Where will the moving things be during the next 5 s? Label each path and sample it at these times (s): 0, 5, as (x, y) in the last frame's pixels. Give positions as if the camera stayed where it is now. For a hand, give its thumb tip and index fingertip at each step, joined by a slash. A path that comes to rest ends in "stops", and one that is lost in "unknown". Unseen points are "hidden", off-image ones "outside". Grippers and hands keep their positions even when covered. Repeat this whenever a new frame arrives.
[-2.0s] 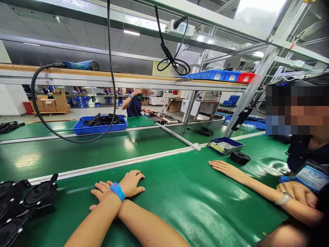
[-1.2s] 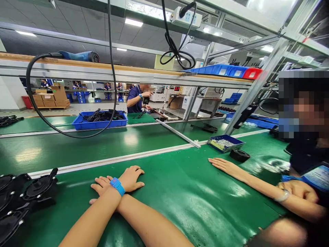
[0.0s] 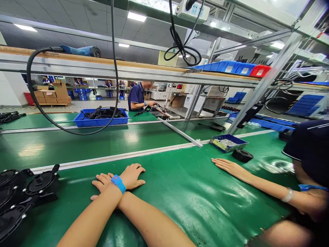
right hand: (90, 202)/(92, 183) (90, 191)/(87, 183)

